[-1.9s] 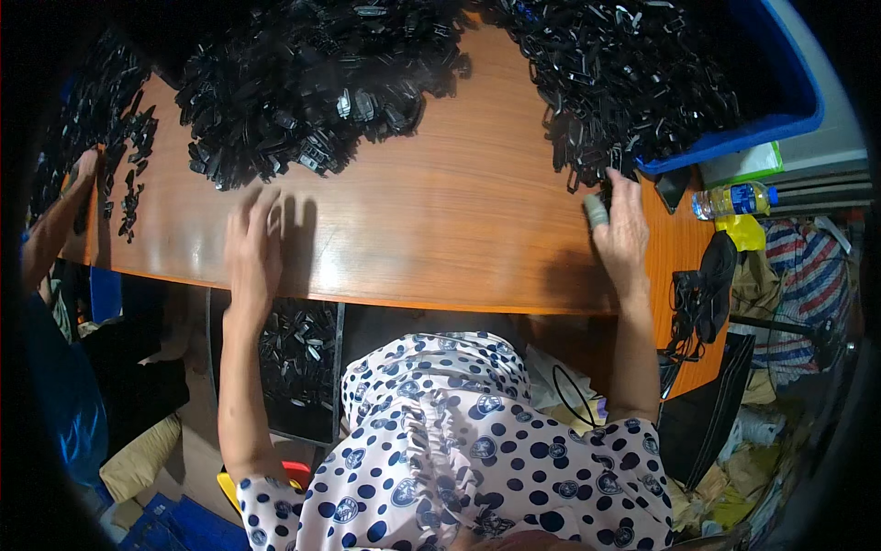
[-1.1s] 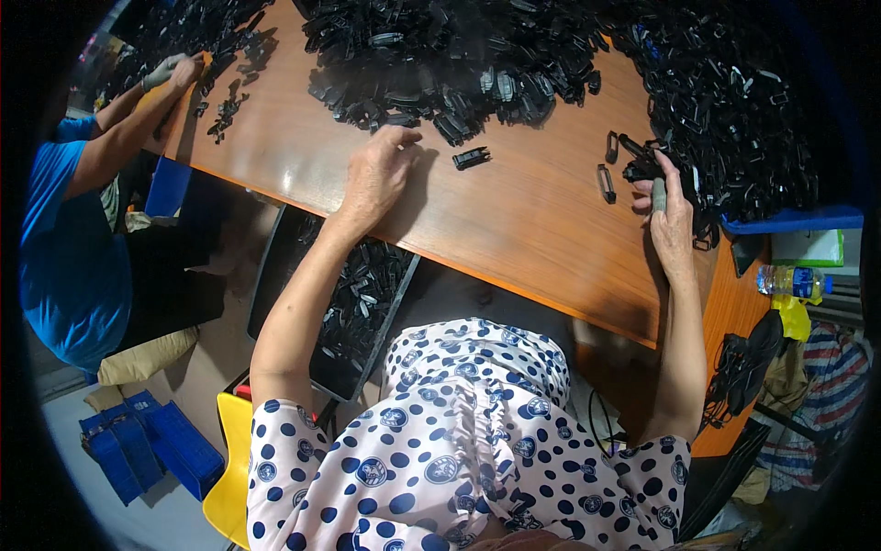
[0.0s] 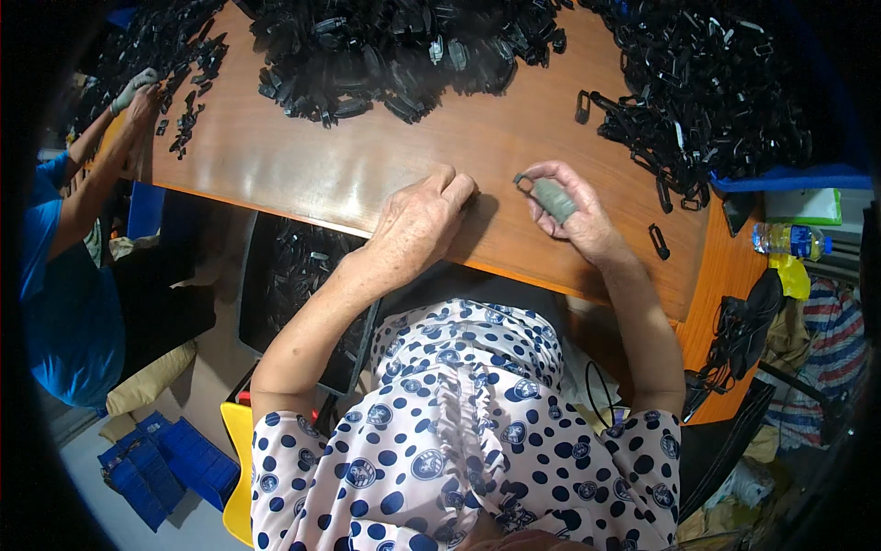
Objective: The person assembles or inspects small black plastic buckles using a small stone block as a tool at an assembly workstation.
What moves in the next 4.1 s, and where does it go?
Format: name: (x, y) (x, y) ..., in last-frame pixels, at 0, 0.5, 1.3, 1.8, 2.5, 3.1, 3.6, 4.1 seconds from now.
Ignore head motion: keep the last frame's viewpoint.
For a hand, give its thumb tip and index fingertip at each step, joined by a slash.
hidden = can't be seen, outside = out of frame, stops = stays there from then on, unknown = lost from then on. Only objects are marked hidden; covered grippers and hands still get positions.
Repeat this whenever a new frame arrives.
black plastic buckle body: (469, 201) (490, 207) (499, 202) (531, 247) (550, 242) (530, 209) (526, 221) (549, 220)
black plastic buckle loop: (526, 185) (513, 208) (510, 202) hidden hidden hidden hidden hidden
left hand: (451, 211)/(465, 193) (489, 218)/(492, 197) (498, 213)/(497, 196) (521, 242)/(533, 229) (556, 243)/(559, 240) (525, 224)/(520, 195) (525, 237)/(517, 209) (386, 100)/(358, 107)
right hand: (546, 212)/(523, 176) (517, 215)/(505, 202) (519, 205)/(513, 202) (506, 264)/(494, 225) (558, 264)/(552, 211) (522, 147)/(531, 118) (528, 158)/(532, 129) (640, 205)/(654, 191)

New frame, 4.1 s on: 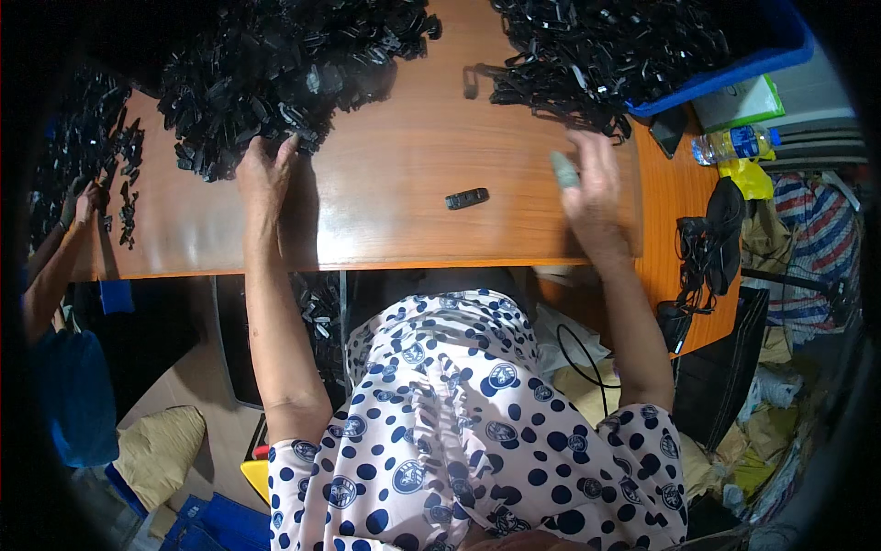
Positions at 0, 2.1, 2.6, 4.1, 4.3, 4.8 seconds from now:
black plastic buckle body: hidden (416, 169) (402, 184) (374, 182) (365, 206) hidden
left hand: (292, 136)/(270, 150) (426, 179)/(411, 164) (397, 202)/(379, 179) (379, 195)/(376, 193) (363, 225)/(361, 230) (252, 310)/(231, 308)
right hand: (557, 159)/(567, 141) (433, 157)/(437, 155) (395, 140)/(386, 107) (451, 138)/(445, 115) (480, 202)/(475, 174) (320, 296)/(307, 281)

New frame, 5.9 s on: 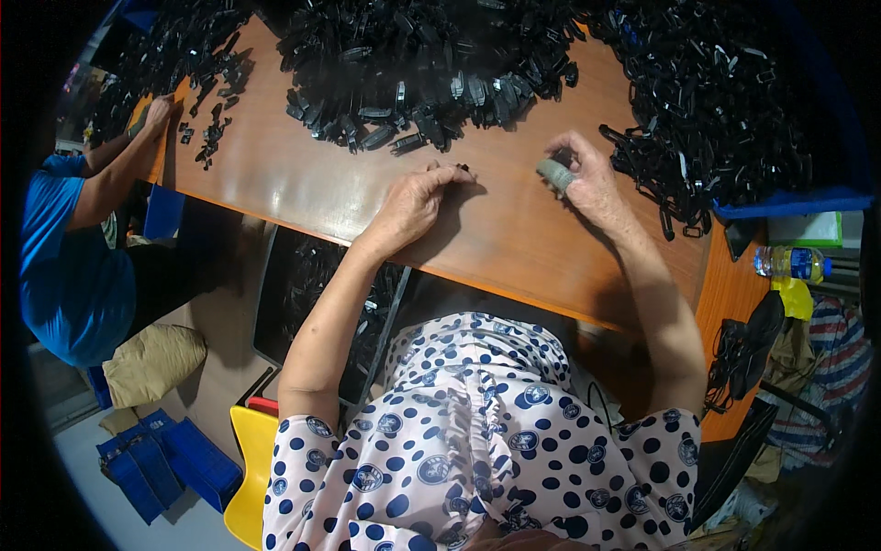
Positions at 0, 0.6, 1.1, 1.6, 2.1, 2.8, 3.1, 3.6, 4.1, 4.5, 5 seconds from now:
black plastic buckle body: (461, 171) (502, 227) (507, 256) (524, 237) (524, 235) hidden hidden hidden hidden hidden hidden
black plastic buckle loop: (557, 158) (526, 234) (521, 255) hidden hidden hidden hidden hidden hidden hidden hidden
black plastic buckle body: hidden hidden hidden hidden hidden hidden (458, 207) (504, 228) (517, 235) (526, 247) (517, 247)
black plastic buckle loop: hidden hidden hidden hidden hidden hidden (619, 169) (583, 205) (545, 237) (544, 252) hidden
left hand: (442, 178)/(466, 172) (505, 242)/(510, 212) (502, 265)/(511, 239) (521, 253)/(522, 232) (520, 226)/(529, 222) (412, 179)/(404, 161) (470, 219)/(477, 195) (515, 243)/(508, 225) (515, 246)/(519, 223) (523, 257)/(528, 237) (514, 258)/(514, 239)
right hand: (547, 169)/(548, 151) (549, 238)/(548, 223) (529, 252)/(535, 242) (545, 244)/(526, 227) (538, 242)/(533, 199) (640, 181)/(640, 154) (622, 185)/(620, 166) (599, 205)/(583, 190) (560, 241)/(548, 230) (558, 251)/(549, 244) (535, 251)/(532, 247)

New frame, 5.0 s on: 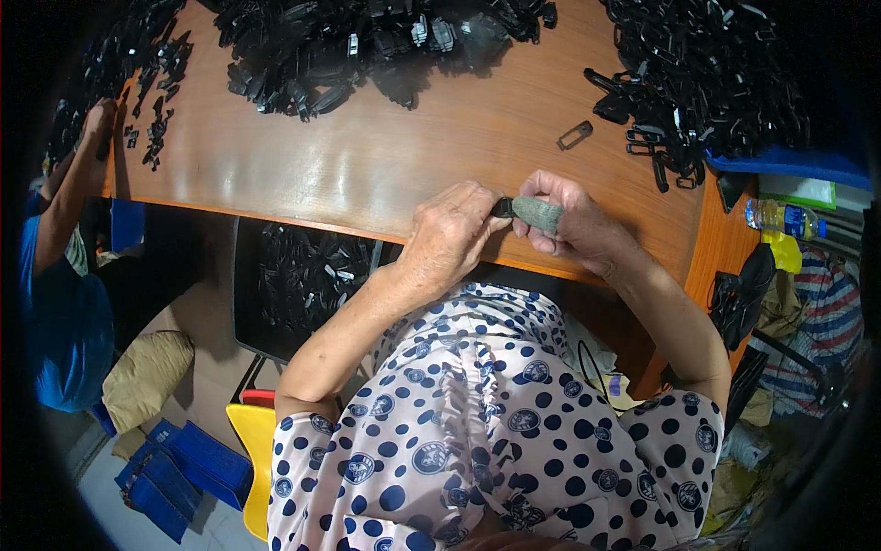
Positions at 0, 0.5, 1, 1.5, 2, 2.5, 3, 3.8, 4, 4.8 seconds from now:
black plastic buckle body: (502, 208) (461, 198) (356, 261) hidden hidden hidden hidden hidden hidden hidden
black plastic buckle loop: (574, 135) (574, 135) (574, 135) (569, 139) (512, 164) (476, 199) (495, 225) hidden hidden hidden
black plastic buckle body: hidden hidden hidden hidden (402, 140) (455, 198) (484, 225) (478, 158) (480, 155) (514, 166)
left hand: (500, 221)/(498, 199) (469, 219)/(464, 193) (360, 262)/(370, 249) (395, 94)/(372, 81) (422, 145)/(403, 134) (456, 213)/(454, 189) (481, 242)/(480, 218) (478, 152)/(495, 155) (473, 145)/(494, 148) (515, 187)/(511, 163)
right hand: (522, 211)/(519, 206) (459, 214)/(446, 165) (381, 272)/(359, 210) (587, 146)/(578, 116) (520, 176)/(506, 150) (480, 203)/(477, 187) (506, 231)/(501, 213) (488, 167)/(464, 135) (489, 171)/(468, 123) (526, 123)/(522, 81)

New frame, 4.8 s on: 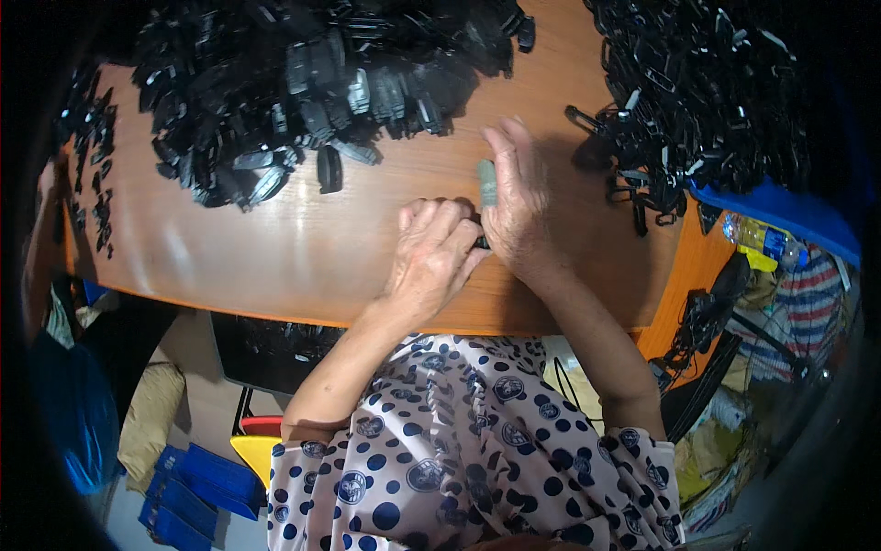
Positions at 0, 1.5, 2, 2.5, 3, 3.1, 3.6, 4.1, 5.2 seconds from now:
black plastic buckle body: hidden hidden (424, 264) (432, 295) (402, 350) (390, 353) hidden hidden hidden
black plastic buckle loop: hidden (529, 219) (455, 257) hidden hidden hidden hidden hidden hidden
black plastic buckle loop: hidden hidden hidden hidden hidden hidden hidden (594, 136) (458, 232)
left hand: (482, 255)/(477, 235) (328, 204)/(325, 191) (428, 278)/(425, 257) (422, 302)/(427, 289) (415, 356)/(406, 330) (401, 368)/(400, 328) (283, 314)/(267, 293) (321, 156)/(335, 134) (423, 276)/(446, 254)
right hand: (493, 178)/(489, 133) (549, 225)/(544, 193) (473, 263)/(470, 246) (449, 286)/(457, 275) (423, 388)/(377, 324) (408, 379)/(363, 324) (554, 217)/(556, 188) (594, 150)/(591, 138) (473, 253)/(456, 224)

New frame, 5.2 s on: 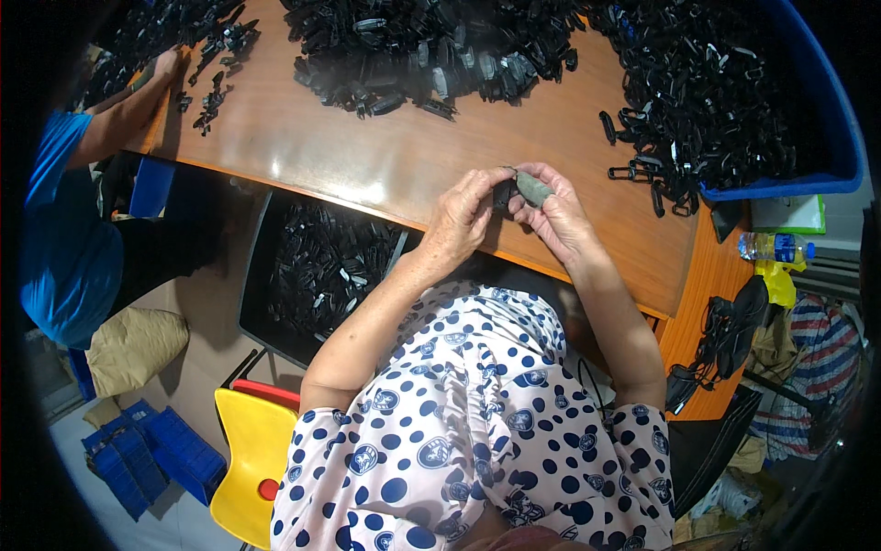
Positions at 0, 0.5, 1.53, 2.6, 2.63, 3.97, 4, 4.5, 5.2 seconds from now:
black plastic buckle loop: (516, 176) (525, 195) (517, 193) (517, 210) (517, 212) hidden hidden hidden hidden
black plastic buckle body: hidden hidden hidden hidden hidden (442, 110) (444, 113) (479, 153) (506, 200)
black plastic buckle loop: hidden hidden hidden hidden hidden (630, 113) (631, 114) (556, 155) (527, 202)
left hand: (485, 198)/(509, 173) (500, 206)/(485, 201) (503, 210)/(496, 188) (509, 219)/(505, 202) (509, 219)/(506, 201) (427, 125)/(430, 108) (425, 123)/(429, 104) (479, 170)/(479, 139) (508, 215)/(503, 190)
right hand: (525, 195)/(515, 170) (541, 199)/(532, 186) (532, 191)/(525, 183) (527, 208)/(520, 200) (529, 211)/(522, 203) (610, 131)/(616, 122) (614, 130)/(620, 124) (561, 151)/(561, 137) (546, 204)/(542, 187)

